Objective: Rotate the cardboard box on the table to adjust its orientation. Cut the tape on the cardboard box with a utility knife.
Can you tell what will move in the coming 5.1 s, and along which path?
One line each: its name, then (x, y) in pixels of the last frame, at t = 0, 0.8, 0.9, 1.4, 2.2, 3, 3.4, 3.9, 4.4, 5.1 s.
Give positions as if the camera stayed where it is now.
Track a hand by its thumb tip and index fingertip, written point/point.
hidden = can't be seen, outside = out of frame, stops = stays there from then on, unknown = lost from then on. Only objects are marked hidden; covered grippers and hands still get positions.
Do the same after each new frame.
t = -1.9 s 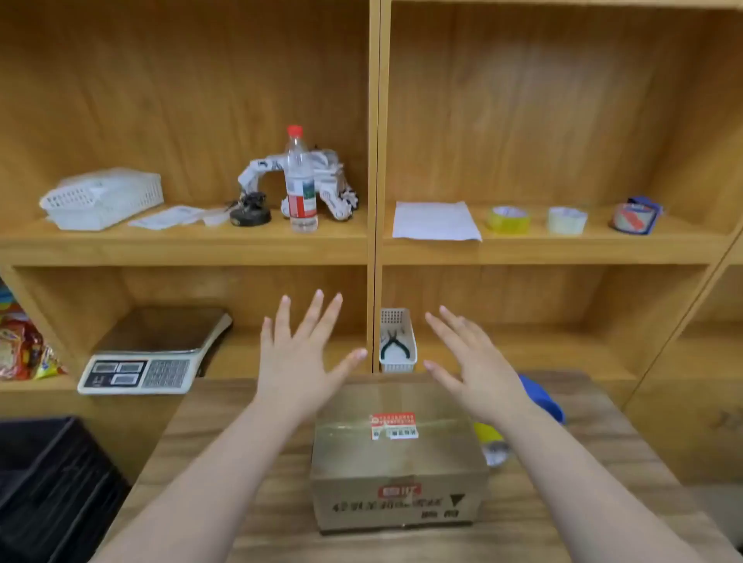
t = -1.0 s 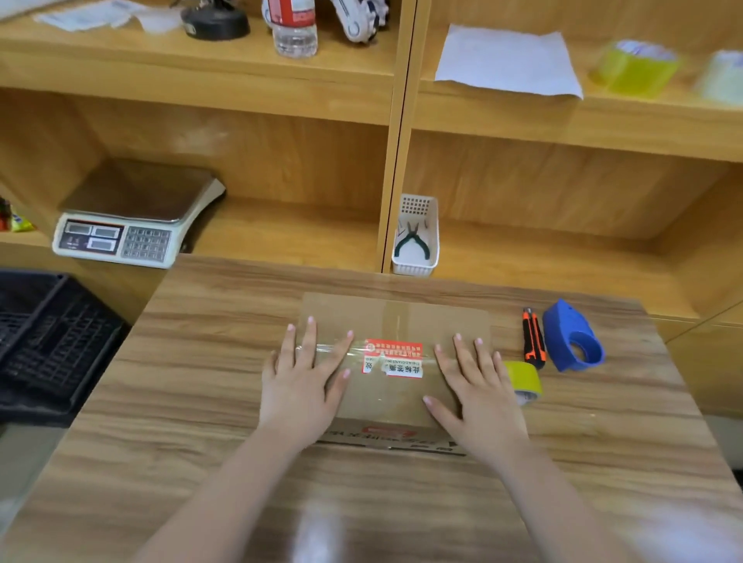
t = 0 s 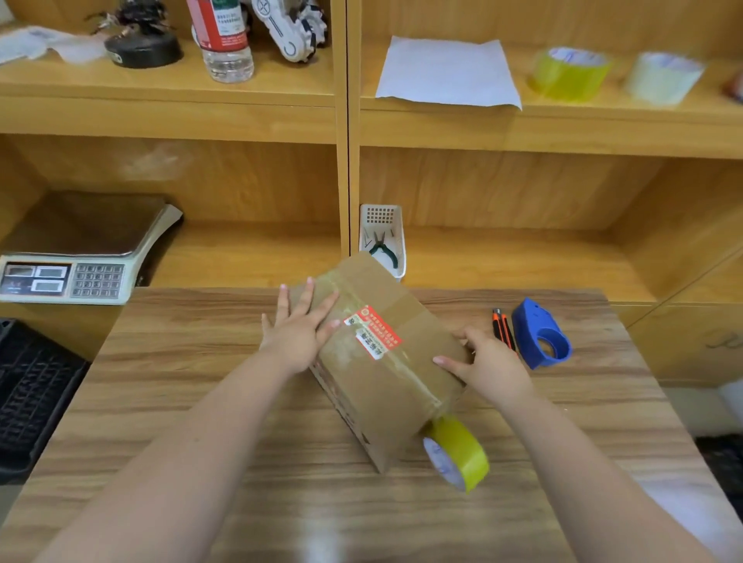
brown cardboard box: (377, 360) (369, 372) (369, 368) (364, 356) (366, 352) (362, 373) stops
yellow tape roll: (455, 453) (383, 495) (383, 490) (373, 486) (376, 484) (378, 487) (377, 502) (377, 509) stops
orange and black utility knife: (503, 331) (503, 331) (503, 331) (502, 345) (491, 394) (453, 448) (453, 459) (463, 482) (450, 472) (444, 468)
left hand: (338, 317)/(334, 289) (328, 369)/(320, 330) (350, 400)/(341, 354) (376, 421)/(374, 380) (381, 412)/(376, 369) (385, 476)/(391, 488) (383, 488)/(387, 513) (376, 493)/(387, 512) stops
right hand: (432, 361)/(454, 342) (488, 373)/(493, 354) (497, 377)/(501, 351) (486, 394)/(491, 371) (484, 407)/(500, 419) (462, 475)/(447, 449) (464, 487)/(449, 468) (481, 507)/(463, 489) (461, 496)/(456, 476) (451, 486)/(447, 473)

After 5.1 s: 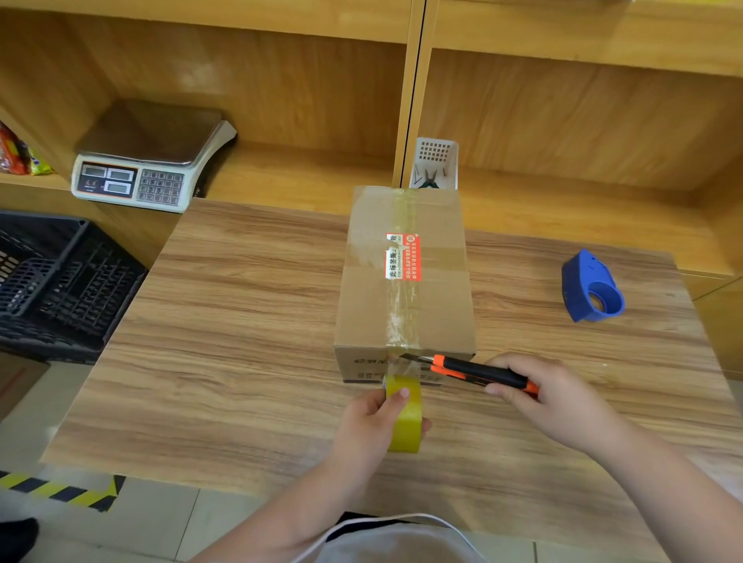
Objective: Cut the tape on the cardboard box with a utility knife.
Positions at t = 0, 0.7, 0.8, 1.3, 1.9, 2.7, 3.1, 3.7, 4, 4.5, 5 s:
yellow tape roll: (403, 414) (401, 417) (400, 418) (398, 417) (403, 425) (399, 422) (403, 424) (401, 428) (399, 429) (365, 417) (368, 416)
orange and black utility knife: (481, 374) (468, 378) (467, 380) (465, 380) (468, 385) (466, 382) (470, 387) (476, 390) (501, 402) (577, 411) (521, 379)
left hand: (406, 389)/(418, 408) (403, 390)/(416, 407) (403, 389)/(416, 406) (401, 388)/(411, 403) (403, 390)/(413, 409) (400, 390)/(410, 409) (401, 391)/(411, 409) (403, 398)/(407, 416) (402, 404)/(401, 426) (392, 430)/(376, 421) (379, 510)/(369, 465)
right hand: (485, 391)/(482, 380) (470, 387)/(469, 379) (469, 389)/(467, 380) (468, 388)/(467, 377) (472, 392)/(471, 378) (473, 391)/(475, 374) (474, 393)/(476, 378) (480, 396)/(481, 381) (505, 411)/(506, 397) (578, 402)/(574, 422) (524, 376)/(515, 392)

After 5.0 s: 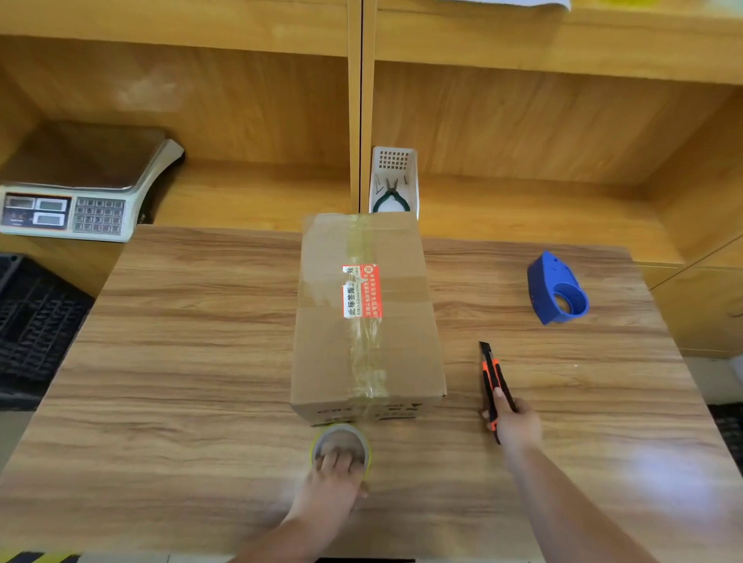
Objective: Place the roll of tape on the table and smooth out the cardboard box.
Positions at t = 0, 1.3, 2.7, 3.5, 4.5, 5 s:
yellow tape roll: (341, 450) (332, 466) (332, 466) (332, 466) (336, 461) (344, 455)
orange and black utility knife: (496, 391) (476, 409) stops
left hand: (360, 552)/(346, 502) (361, 378)/(356, 319) (358, 391)/(358, 340) (365, 374)/(371, 318) (341, 510)/(346, 463) (342, 512)/(341, 493)
right hand: (499, 389)/(491, 405) (368, 374)/(386, 332) (367, 375)/(376, 330) (379, 378)/(375, 327) (412, 466)/(414, 435) (358, 493)/(368, 437)

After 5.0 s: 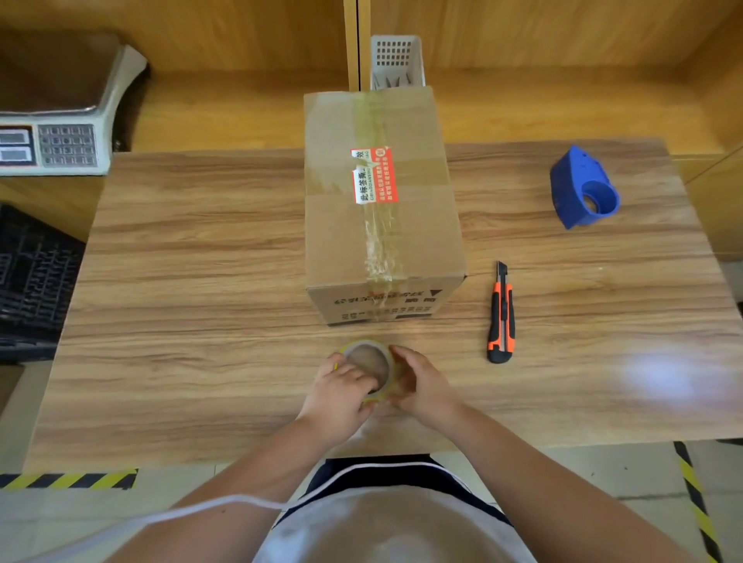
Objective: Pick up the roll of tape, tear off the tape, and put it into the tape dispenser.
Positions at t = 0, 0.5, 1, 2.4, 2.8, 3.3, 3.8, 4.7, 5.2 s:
yellow tape roll: (368, 369) (374, 348) (387, 356) (416, 260) (394, 176) (410, 51) outside outside outside
left hand: (372, 418)/(369, 402) (385, 371)/(377, 370) (399, 377)/(391, 373) (435, 208)/(404, 236) (409, 120)/(358, 120) outside outside unknown
right hand: (386, 400)/(391, 351) (388, 368)/(393, 328) (403, 341)/(400, 332) (430, 140)/(433, 154) (421, 40)/(416, 48) outside outside unknown

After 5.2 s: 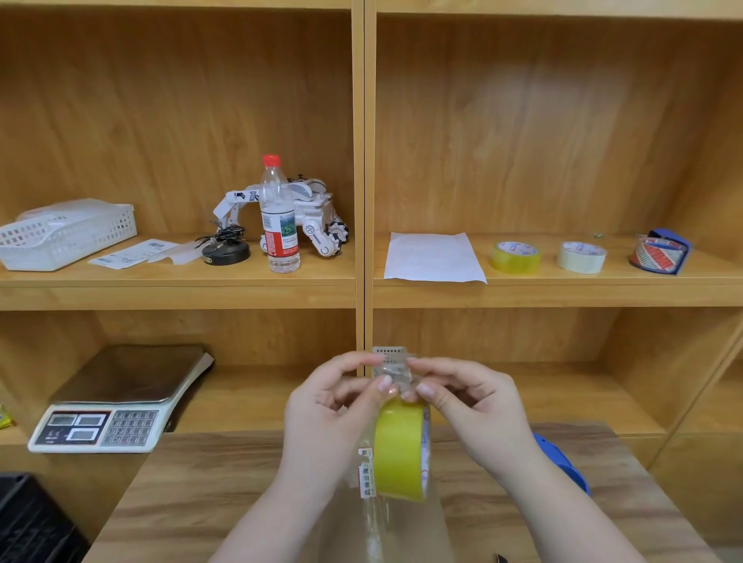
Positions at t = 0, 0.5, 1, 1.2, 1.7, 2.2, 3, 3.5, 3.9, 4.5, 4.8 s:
yellow tape roll: (402, 449) (411, 444) (411, 429) (413, 431) (407, 424) (406, 434) (383, 437) (386, 401) (383, 404) (418, 417) (458, 424)
left hand: (387, 382)/(386, 357) (393, 386)/(390, 360) (391, 381)/(401, 369) (392, 379)/(404, 373) (390, 369)/(393, 369) (394, 376)/(404, 379) (390, 407)/(366, 403) (398, 397)/(399, 393) (392, 409)/(392, 399) (428, 427)/(427, 418) (479, 450)/(474, 444)
right hand: (419, 387)/(409, 365) (421, 386)/(414, 362) (423, 386)/(414, 368) (422, 385)/(416, 378) (417, 373)/(417, 371) (409, 383)/(414, 376) (377, 376)/(385, 381) (378, 350)/(385, 357) (380, 370)/(390, 371) (436, 394)/(418, 381) (486, 454)/(465, 414)

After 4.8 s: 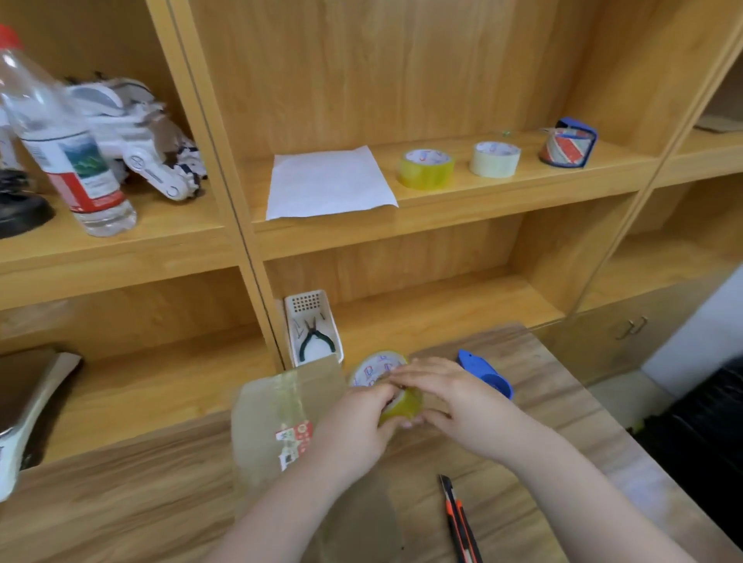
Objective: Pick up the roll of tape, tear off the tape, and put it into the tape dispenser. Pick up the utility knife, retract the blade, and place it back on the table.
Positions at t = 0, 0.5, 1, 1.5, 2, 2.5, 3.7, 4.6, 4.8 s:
yellow tape roll: (385, 387) (514, 372) (539, 376) (544, 369) (540, 376) (540, 376) (540, 376) hidden hidden
orange and black utility knife: (461, 528) (461, 528) (467, 526) (473, 523) (479, 521) (470, 531) (161, 335) (174, 177) (175, 168)
left hand: (411, 412)/(405, 406) (513, 393)/(518, 384) (527, 385)/(534, 372) (519, 374)/(527, 352) (470, 495)/(466, 472) (467, 514)/(479, 504) (154, 293)/(204, 225) (141, 127)/(178, 80) (133, 106)/(176, 61)
right hand: (420, 413)/(391, 374) (542, 398)/(533, 390) (556, 398)/(548, 392) (554, 390)/(544, 366) (484, 526)/(487, 501) (460, 524)/(456, 517) (202, 288)/(180, 297) (195, 162)/(150, 140) (200, 158)/(154, 136)

